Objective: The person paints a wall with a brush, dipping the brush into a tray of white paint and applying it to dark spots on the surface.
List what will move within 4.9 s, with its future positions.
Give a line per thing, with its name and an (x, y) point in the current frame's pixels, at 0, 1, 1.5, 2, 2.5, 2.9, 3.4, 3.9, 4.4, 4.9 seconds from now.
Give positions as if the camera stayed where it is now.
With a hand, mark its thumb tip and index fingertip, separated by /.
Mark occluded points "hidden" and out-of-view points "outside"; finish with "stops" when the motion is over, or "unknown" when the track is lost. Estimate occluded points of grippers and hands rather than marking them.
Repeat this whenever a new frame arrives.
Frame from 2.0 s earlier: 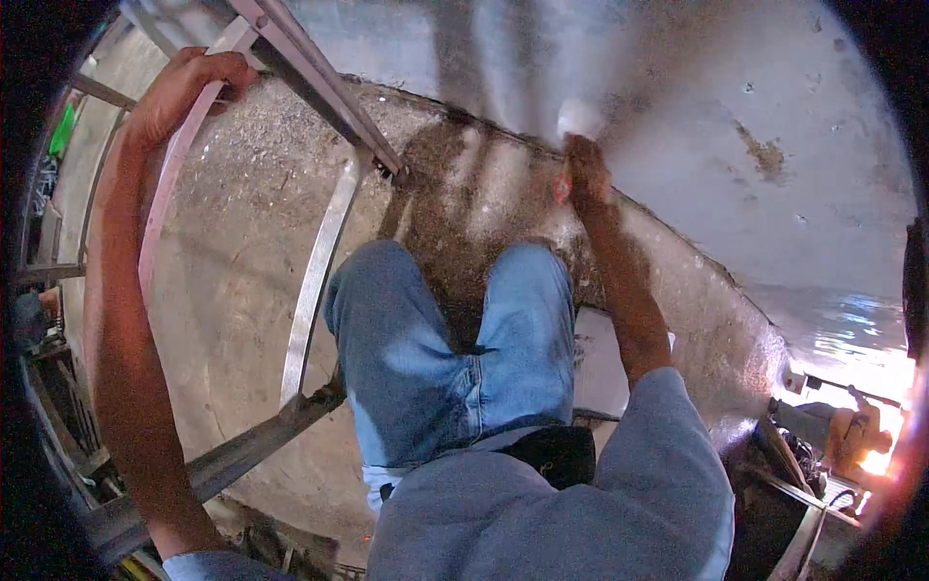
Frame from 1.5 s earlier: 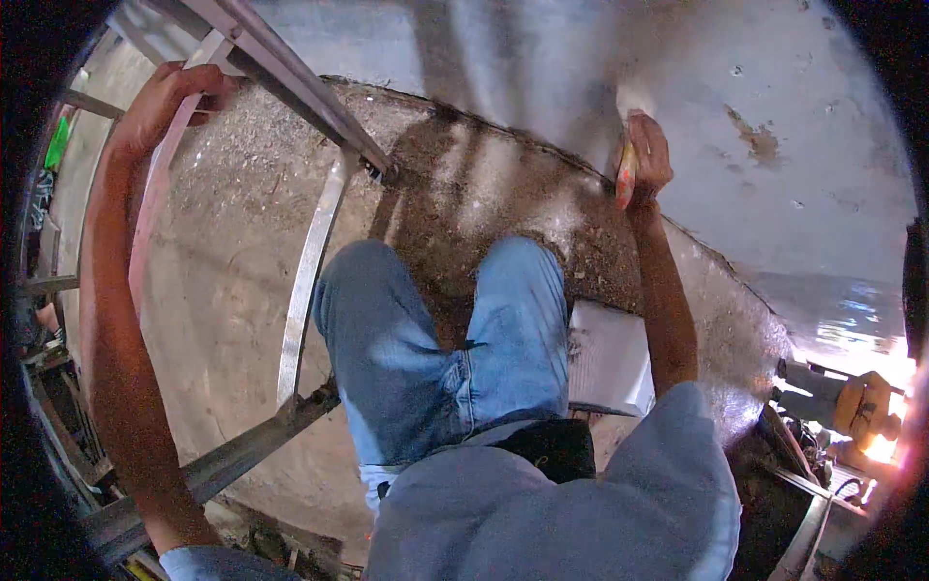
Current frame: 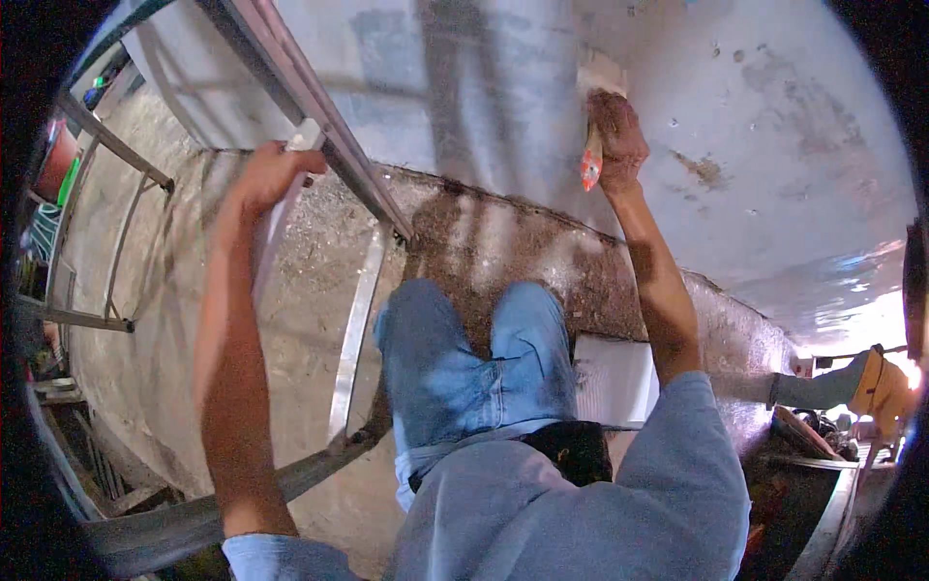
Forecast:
paintbrush with orange-tipped wooden handle: (598, 116) (672, 385) (656, 389) (648, 387) (649, 401) (670, 321) (714, 196) (669, 207) (656, 197) (642, 218)
left hand: (321, 158)/(313, 162) (265, 139)/(263, 149) (262, 146)/(256, 157) (256, 148)/(250, 162) (257, 145)/(255, 158) (274, 151)/(269, 162) (306, 156)/(295, 166) (300, 158)/(289, 160) stops
right hand: (600, 127)/(594, 103) (664, 380)/(663, 384) (653, 386)/(657, 389) (646, 383)/(646, 386) (646, 400)/(649, 398) (673, 326)/(670, 317) (710, 199)/(715, 187) (669, 211)/(664, 202) (656, 198)/(657, 185) (650, 217)/(649, 201)

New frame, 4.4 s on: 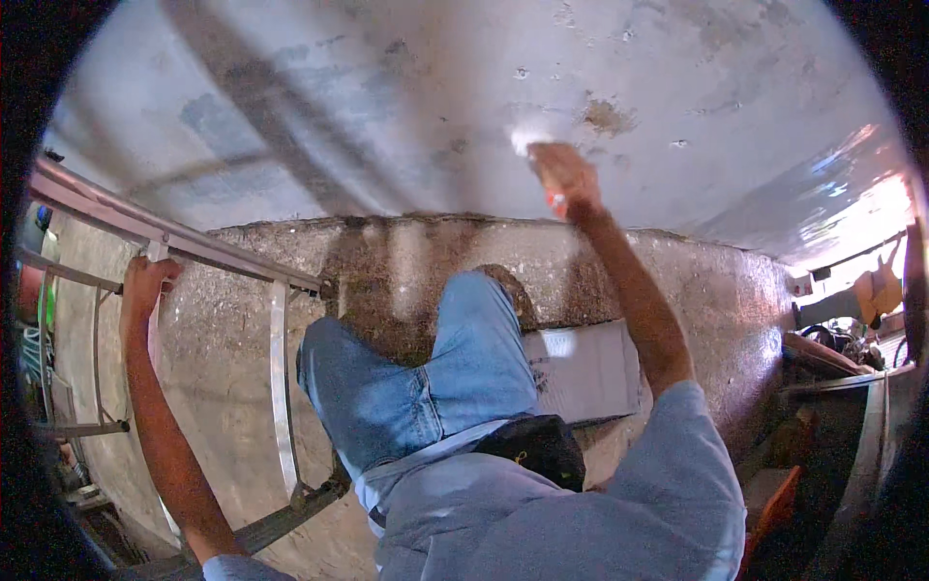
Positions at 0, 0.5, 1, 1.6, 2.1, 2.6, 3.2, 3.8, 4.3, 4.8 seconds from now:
paintbrush with orange-tipped wooden handle: (540, 164) (538, 193) (553, 227) (645, 354) (627, 364) (621, 360) (605, 365) (587, 324) (569, 266) (594, 194)
left hand: (167, 266)/(170, 273) (167, 267)/(170, 270) (165, 265)/(166, 273) (133, 261)/(139, 266) (140, 253)/(145, 259) (135, 254)/(139, 260) (135, 256)/(138, 262) (152, 261)/(150, 268) (161, 268)/(160, 268) (166, 266)/(166, 272)
right hand: (540, 166)/(537, 150) (548, 188)/(540, 171) (561, 229)/(558, 216) (641, 353)/(648, 351) (618, 363)/(629, 359) (620, 359)/(625, 357) (619, 371)/(613, 365) (609, 334)/(601, 327) (592, 273)/(572, 263) (594, 225)/(614, 205)

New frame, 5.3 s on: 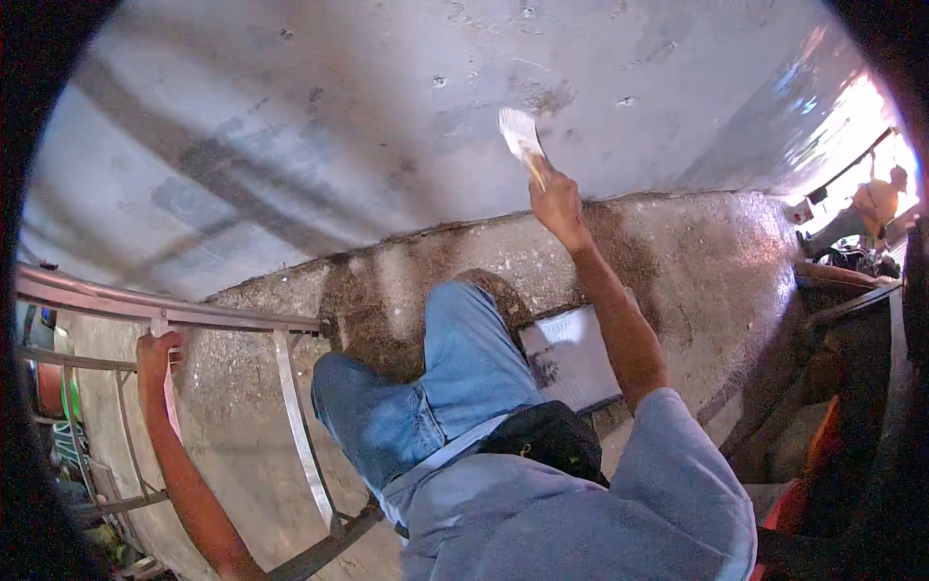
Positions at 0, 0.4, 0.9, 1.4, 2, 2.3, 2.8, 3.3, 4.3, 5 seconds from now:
paintbrush with orange-tipped wooden handle: (528, 150) (556, 106) (563, 124) (551, 163) (541, 186) (549, 102) (508, 201) (440, 161) (632, 322) (633, 337)
left hand: (173, 335)/(173, 337) (171, 338)/(173, 341) (171, 336)/(172, 338) (172, 336)/(174, 338) (173, 337)/(171, 338) (172, 337)/(172, 341) (174, 336)/(174, 338) (175, 331)/(178, 335) (150, 331)/(154, 331) (141, 334)/(146, 334)
right hand: (537, 175)/(542, 149) (565, 139)/(567, 118) (565, 147)/(565, 128) (562, 177)/(555, 158) (553, 195)/(548, 181) (562, 127)/(564, 102) (515, 206)/(516, 191) (449, 202)/(455, 171) (632, 338)/(635, 331) (632, 336)/(637, 339)

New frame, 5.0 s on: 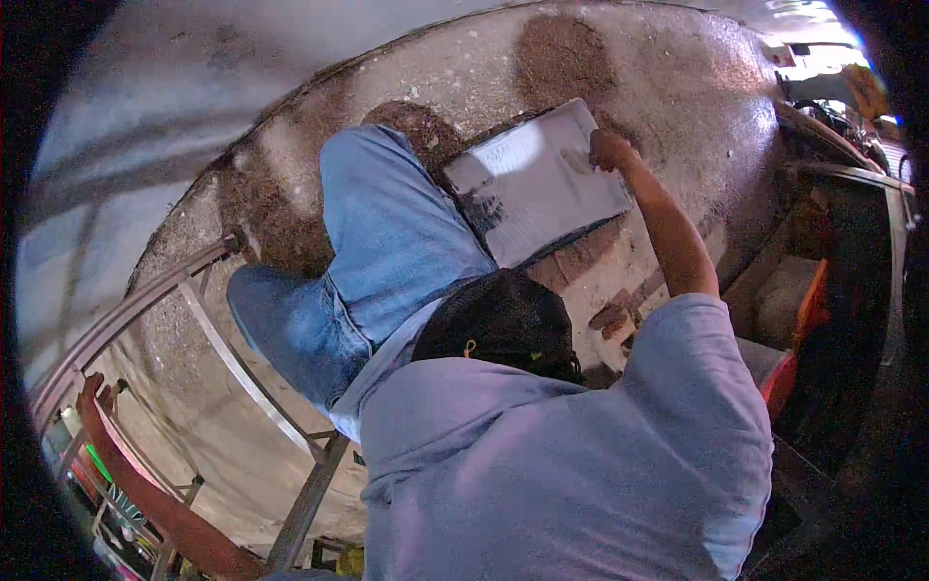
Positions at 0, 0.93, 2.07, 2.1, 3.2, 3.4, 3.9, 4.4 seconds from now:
paintbrush with orange-tipped wooden handle: (592, 157) (526, 143) (243, 66) (252, 61) (262, 107) (229, 64) (177, 96) hidden
left hand: (89, 382)/(94, 376) (94, 378)/(100, 375) (101, 364)/(104, 364) (99, 361)/(103, 361) (100, 364)/(102, 362) (100, 364)/(97, 358) (100, 360)/(107, 366) (106, 349)/(109, 351)
right hand: (590, 157)/(597, 159) (537, 177)/(544, 184) (248, 86)/(253, 98) (256, 86)/(261, 96) (256, 105)/(258, 116) (230, 67)/(234, 81) (181, 104)/(187, 119) unknown

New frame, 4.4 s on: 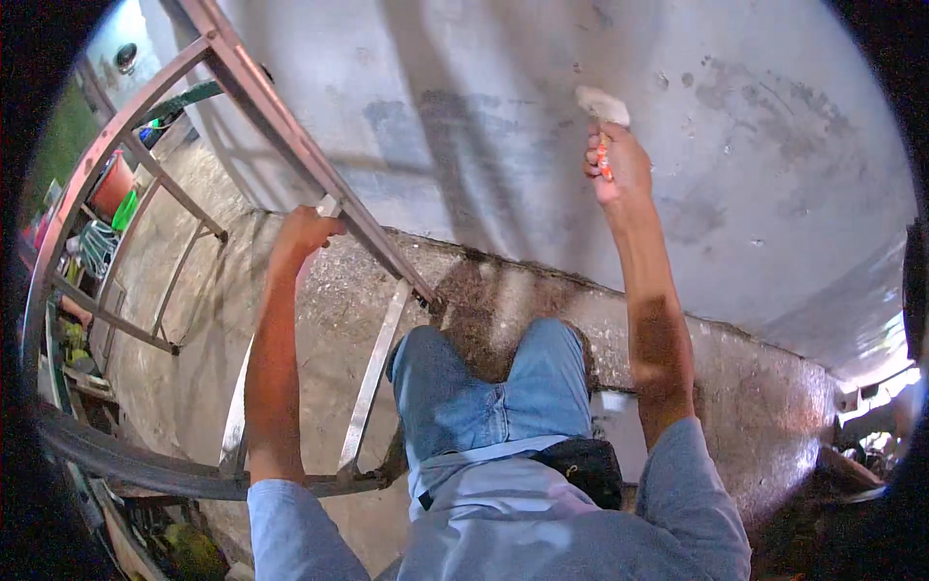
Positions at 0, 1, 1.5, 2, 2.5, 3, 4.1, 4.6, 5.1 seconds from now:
paintbrush with orange-tipped wooden handle: (602, 128) (661, 88) (554, 173) (531, 184) (572, 165) (657, 16) (558, 160) (648, 108) (690, 117)
right hand: (602, 122)/(595, 125) (629, 115)/(624, 100) (561, 177)/(557, 167) (548, 170)/(539, 168) (565, 161)/(575, 148) (660, 33)/(666, 21) (566, 168)/(558, 151) (648, 130)/(645, 116) (683, 121)/(688, 116)

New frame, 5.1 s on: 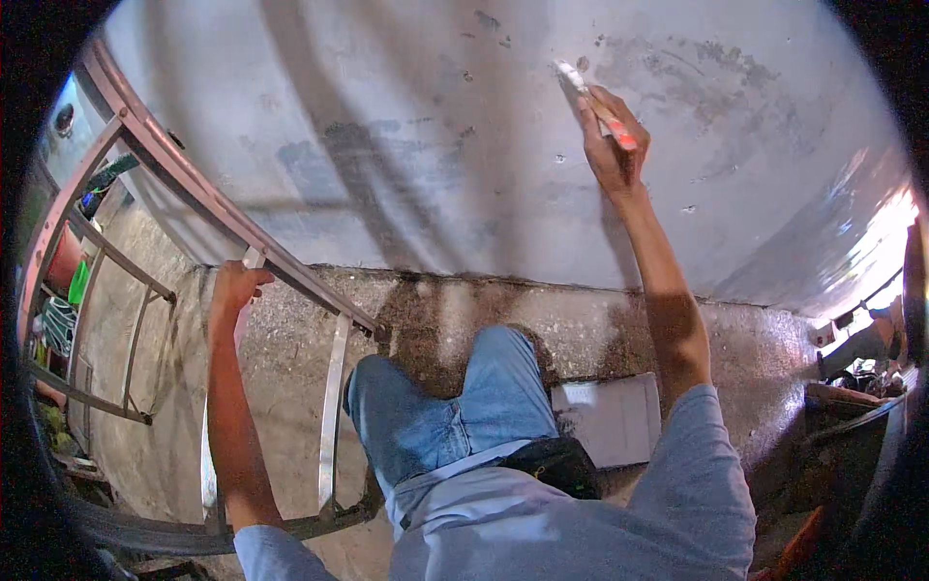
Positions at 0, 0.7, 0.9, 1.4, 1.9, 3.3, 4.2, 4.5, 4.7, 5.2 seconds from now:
paintbrush with orange-tipped wooden handle: (592, 102) (669, 374) (660, 417) (640, 412) (658, 421) (566, 107) (519, 131) (624, 69) (554, 132) (580, 91)
left hand: (267, 275)/(260, 279) (231, 259)/(231, 260) (224, 262)/(225, 264) (214, 261)/(213, 265) (213, 268)/(212, 270) (268, 276)/(258, 276) (269, 274)/(259, 276) (269, 278)/(256, 274) stops
right hand: (586, 107)/(590, 101) (667, 370)/(671, 371) (660, 412)/(666, 413) (639, 413)/(647, 407) (659, 423)/(659, 419) (573, 122)/(567, 105) (527, 136)/(520, 119) (618, 73)/(616, 65) (569, 134)/(567, 125) (580, 102)/(573, 80)

